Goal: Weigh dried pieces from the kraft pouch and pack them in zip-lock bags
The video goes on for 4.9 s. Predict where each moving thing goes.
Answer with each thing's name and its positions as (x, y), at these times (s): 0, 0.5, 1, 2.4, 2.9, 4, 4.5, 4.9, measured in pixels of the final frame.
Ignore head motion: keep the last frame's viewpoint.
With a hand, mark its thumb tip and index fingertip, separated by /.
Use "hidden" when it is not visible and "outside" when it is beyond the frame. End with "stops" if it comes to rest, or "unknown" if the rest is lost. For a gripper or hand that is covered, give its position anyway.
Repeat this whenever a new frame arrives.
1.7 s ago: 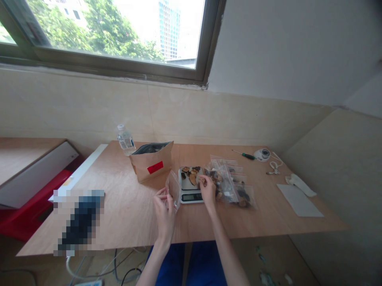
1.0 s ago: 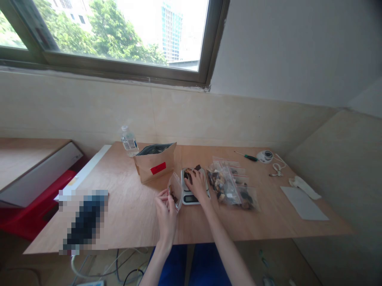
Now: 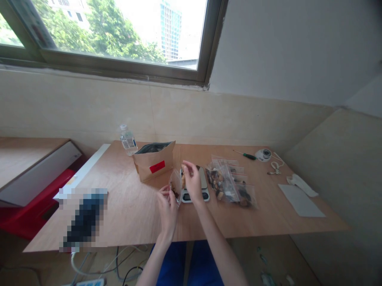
clear zip-lock bag: (173, 190) (172, 190) (172, 189) (172, 190) (171, 192) (185, 202) stops
small dark dried piece: hidden (198, 168) (198, 168) (183, 166) hidden hidden hidden hidden
right hand: (187, 167)/(185, 163) (183, 174)/(185, 167) (183, 172)/(181, 166) (185, 169)/(180, 164) (173, 179)/(171, 170) (202, 197)/(193, 197) (204, 194)/(200, 193) (206, 194)/(203, 193)

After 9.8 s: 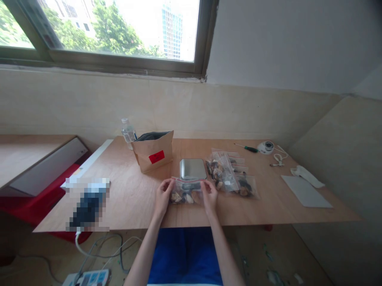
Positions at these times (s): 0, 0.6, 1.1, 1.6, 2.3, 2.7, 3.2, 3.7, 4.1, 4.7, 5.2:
clear zip-lock bag: (187, 192) (186, 193) (187, 192) (186, 192) (186, 194) (186, 195) (186, 197) (185, 198) (185, 198) (183, 199) (181, 197)
left hand: (172, 182)/(174, 181) (172, 182)/(173, 182) (174, 185)/(176, 186) (175, 187)/(176, 186) (176, 190)/(177, 187) (177, 191)/(178, 188) (179, 191)/(180, 190) (181, 193)/(183, 192) (180, 193)/(182, 193) (183, 194)/(184, 194) (176, 191)/(180, 192)
right hand: (202, 182)/(201, 182) (204, 182)/(202, 182) (200, 185)/(199, 184) (200, 187)/(199, 185) (197, 189)/(197, 188) (196, 190)/(196, 189) (193, 191)/(193, 191) (190, 193)/(189, 192) (190, 192)/(189, 194) (187, 193)/(186, 194) (184, 190)/(182, 190)

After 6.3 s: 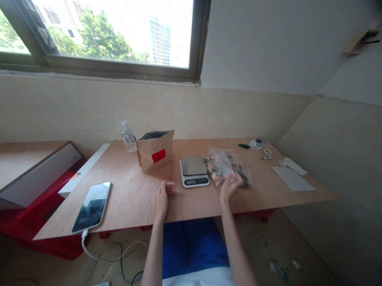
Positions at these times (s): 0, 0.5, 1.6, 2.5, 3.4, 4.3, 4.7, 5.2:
clear zip-lock bag: (221, 167) (221, 165) (222, 166) (222, 166) (222, 166) (223, 167) (182, 179) (177, 182)
kraft pouch with red label: (156, 152) (156, 152) hidden (158, 160) (160, 161) stops
right hand: (232, 174)/(236, 173) (222, 178)/(224, 175) (217, 182)/(225, 175) (221, 180)/(232, 175) (220, 179)/(226, 172) (232, 172)/(229, 172) (194, 182)/(190, 184) (185, 184)/(183, 184)

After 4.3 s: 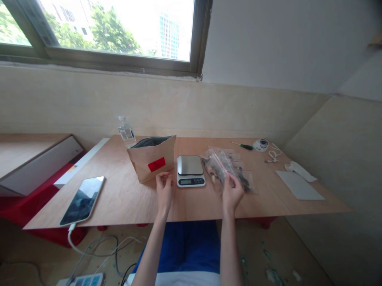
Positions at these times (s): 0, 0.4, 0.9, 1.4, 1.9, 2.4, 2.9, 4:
clear zip-lock bag: (220, 168) (173, 179) (168, 181) (169, 183) (169, 182) (179, 175) (184, 177) (160, 173)
left hand: (171, 176)/(168, 175) (175, 175)/(179, 178) (175, 178)/(174, 183) (173, 180)/(173, 184) (174, 181)/(176, 186) (179, 183)/(177, 191) (172, 176)/(184, 172) (158, 181)/(156, 174)
right hand: (228, 175)/(226, 174) (183, 183)/(180, 185) (176, 185)/(174, 184) (175, 184)/(173, 187) (174, 185)/(173, 189) (190, 177)/(191, 179) (201, 170)/(201, 173) (160, 179)/(156, 176)

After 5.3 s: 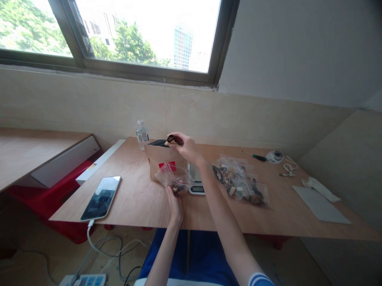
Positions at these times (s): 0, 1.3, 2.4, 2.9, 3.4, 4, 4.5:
left hand: (168, 186)/(172, 177) (183, 189)/(181, 178) (181, 189)/(178, 178) (179, 188)/(176, 177) (186, 191)/(179, 174) (182, 189)/(181, 176) (180, 186)/(181, 179)

